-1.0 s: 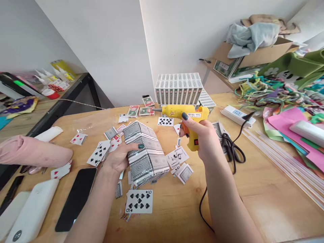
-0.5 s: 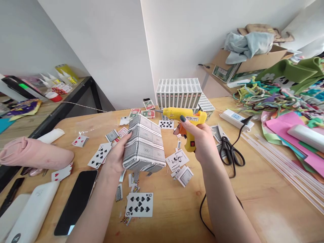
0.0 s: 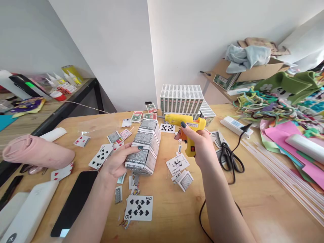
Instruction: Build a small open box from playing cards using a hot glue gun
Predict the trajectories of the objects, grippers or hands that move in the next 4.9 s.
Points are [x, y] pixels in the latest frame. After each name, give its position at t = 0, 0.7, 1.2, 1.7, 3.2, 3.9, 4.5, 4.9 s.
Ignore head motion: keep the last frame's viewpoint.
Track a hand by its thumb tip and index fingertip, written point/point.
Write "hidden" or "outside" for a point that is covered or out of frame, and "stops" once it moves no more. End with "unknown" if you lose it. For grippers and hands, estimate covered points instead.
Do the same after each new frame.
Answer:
grey playing-card box: [144, 147] [146, 146] [142, 145] [146, 151] [148, 164] [149, 161] stops
yellow hot glue gun: [187, 126] [176, 131] [172, 132] [175, 131] [152, 149] [155, 152] [156, 147] [157, 147]
left hand: [141, 150]/[144, 143] [134, 141]/[137, 142] [131, 139]/[134, 143] [137, 143]/[136, 145] [144, 147]/[145, 147] [145, 146]/[145, 147] [144, 145]/[148, 145] [144, 145]/[149, 145]
right hand: [181, 125]/[181, 136] [167, 134]/[165, 135] [163, 136]/[163, 139] [166, 135]/[165, 139] [151, 161]/[156, 163] [152, 163]/[151, 164] [152, 158]/[155, 160] [154, 160]/[155, 162]

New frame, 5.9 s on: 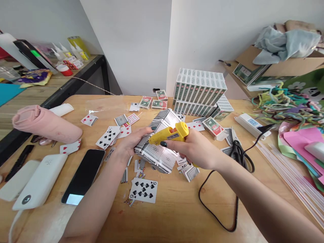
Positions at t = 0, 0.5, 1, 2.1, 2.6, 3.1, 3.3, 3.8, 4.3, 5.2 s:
grey playing-card box: [158, 148] [159, 143] [163, 139] [162, 138] [157, 137] [157, 138] [155, 136] [162, 135] [158, 141] [159, 136]
yellow hot glue gun: [171, 134] [188, 132] [218, 135] [199, 145] [197, 149] [211, 141] stops
left hand: [154, 132]/[156, 133] [153, 132]/[154, 134] [149, 144]/[156, 135] [147, 145]/[152, 137] [145, 145]/[150, 135] [153, 147]/[155, 135] [159, 148]/[158, 135] [145, 155]/[158, 156] [146, 157]/[133, 138] [145, 159]/[138, 143]
right hand: [165, 144]/[169, 147] [177, 137]/[187, 147] [210, 134]/[210, 143] [201, 154]/[201, 145] [205, 159]/[201, 147] [216, 146]/[209, 146] [219, 146]/[217, 144] [208, 148]/[205, 146] [187, 148]/[186, 138] [185, 139]/[188, 133]

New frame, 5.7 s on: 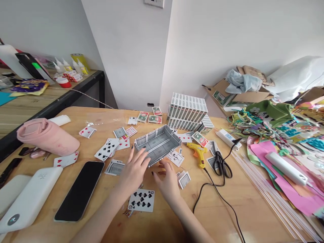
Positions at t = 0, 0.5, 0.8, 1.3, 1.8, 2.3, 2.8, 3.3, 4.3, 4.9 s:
grey playing-card box: [158, 145] [157, 140] [157, 140] [155, 140] [153, 139] [151, 140] [152, 139] [151, 139] [152, 140] [154, 141]
left hand: [141, 166]/[151, 162] [154, 158]/[156, 162] [152, 160]/[154, 163] [153, 157]/[154, 162] [153, 159]/[153, 164] [155, 160]/[155, 165] [156, 158]/[158, 164] [156, 158]/[154, 163] [148, 160]/[148, 163] [149, 163]/[150, 166]
right hand: [156, 174]/[158, 163] [163, 163]/[167, 152] [161, 164]/[164, 154] [162, 163]/[166, 150] [164, 165]/[165, 150] [163, 164]/[163, 150] [166, 161]/[164, 149] [164, 162]/[164, 149] [159, 165]/[163, 153] [164, 162]/[164, 156]

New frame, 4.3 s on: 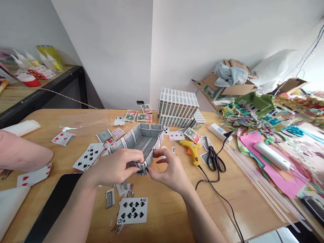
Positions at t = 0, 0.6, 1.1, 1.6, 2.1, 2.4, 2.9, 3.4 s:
left hand: [137, 167]/[136, 170] [138, 169]/[139, 174] [140, 168]/[141, 173] [138, 168]/[140, 172] [140, 167]/[142, 172] [142, 167]/[144, 173] [140, 166]/[141, 171] [138, 162]/[139, 166]
right hand: [150, 171]/[153, 157] [155, 167]/[155, 159] [152, 172]/[154, 157] [153, 170]/[153, 158] [152, 170]/[153, 157] [154, 169]/[154, 158] [154, 167]/[153, 157] [151, 164]/[152, 154]

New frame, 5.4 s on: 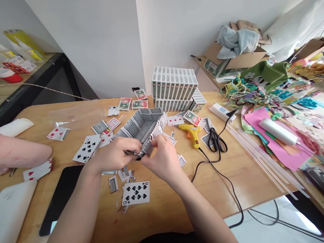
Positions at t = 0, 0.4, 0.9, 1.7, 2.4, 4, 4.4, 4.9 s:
grey playing-card box: [142, 130] [141, 128] [144, 129] [146, 130] [143, 134] [143, 155] [143, 154] [136, 160]
left hand: [139, 154]/[139, 161] [135, 151]/[135, 156] [133, 150]/[129, 155] [129, 152]/[123, 156] [121, 137]/[124, 131] [122, 132]/[124, 125] [122, 132]/[125, 124] [118, 134]/[119, 126]
right hand: [149, 155]/[153, 149] [147, 155]/[148, 144] [146, 152]/[145, 142] [141, 153]/[145, 140] [144, 152]/[148, 128] [147, 124]/[140, 127] [148, 123]/[140, 126] [147, 130]/[140, 139]

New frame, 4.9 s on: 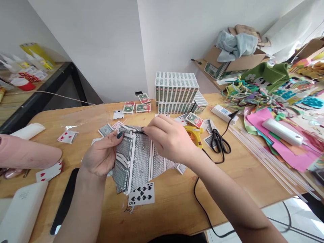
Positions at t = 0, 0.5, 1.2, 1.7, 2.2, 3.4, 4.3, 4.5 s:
grey playing-card box: [142, 159] [138, 168] [142, 156] [144, 151] [144, 147] stops
yellow hot glue gun: [194, 134] [194, 134] [194, 134] [194, 133] [201, 126] [166, 119] [169, 123] [170, 124]
left hand: [125, 136]/[126, 128] [129, 143]/[130, 136] [127, 135]/[131, 126] [122, 123]/[123, 131] [124, 126]/[126, 120] [128, 129]/[131, 123] stops
right hand: [152, 131]/[146, 139] [159, 157]/[146, 159] [163, 142]/[148, 135] [191, 138]/[203, 138] [196, 132]/[207, 130] [165, 129]/[172, 130] [175, 133]/[173, 135] [177, 134]/[174, 135]

